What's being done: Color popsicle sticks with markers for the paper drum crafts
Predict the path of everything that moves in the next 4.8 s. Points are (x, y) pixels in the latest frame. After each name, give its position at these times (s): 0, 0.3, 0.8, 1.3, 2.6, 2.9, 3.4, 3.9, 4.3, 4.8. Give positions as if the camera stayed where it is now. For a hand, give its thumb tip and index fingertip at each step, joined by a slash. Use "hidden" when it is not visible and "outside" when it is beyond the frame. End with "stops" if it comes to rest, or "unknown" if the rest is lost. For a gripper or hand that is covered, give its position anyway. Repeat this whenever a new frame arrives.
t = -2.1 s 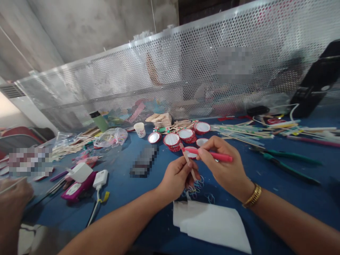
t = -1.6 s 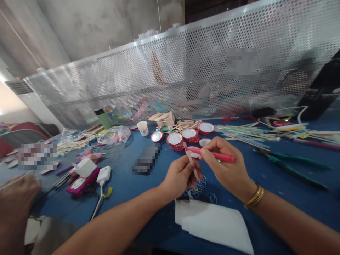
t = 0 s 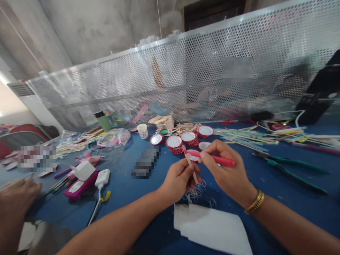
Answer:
red marker: (211, 158) (211, 157) (210, 158) (212, 149) (210, 154) (210, 154) (213, 152) (211, 154) (211, 153) (214, 152)
right hand: (203, 153)/(207, 160) (203, 152)/(208, 160) (204, 153)/(207, 160) (205, 145)/(205, 147) (202, 149)/(207, 156) (203, 149)/(207, 156) (204, 148)/(208, 154) (202, 150)/(207, 155) (203, 150)/(207, 155) (205, 148)/(209, 154)

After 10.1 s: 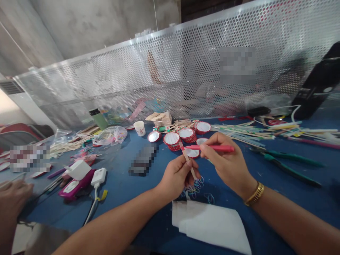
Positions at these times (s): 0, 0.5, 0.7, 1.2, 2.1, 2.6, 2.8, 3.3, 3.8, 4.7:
red marker: (210, 148) (208, 150) (210, 149) (209, 148) (209, 148) (208, 149) (217, 142) (214, 144) (209, 149) (208, 149)
right hand: (201, 145)/(206, 151) (201, 146)/(205, 152) (201, 145)/(205, 151) (201, 145)/(205, 151) (201, 145)/(205, 151) (200, 145)/(205, 151) (208, 138)/(206, 142) (210, 138)/(198, 139) (201, 144)/(204, 152) (202, 145)/(204, 149)

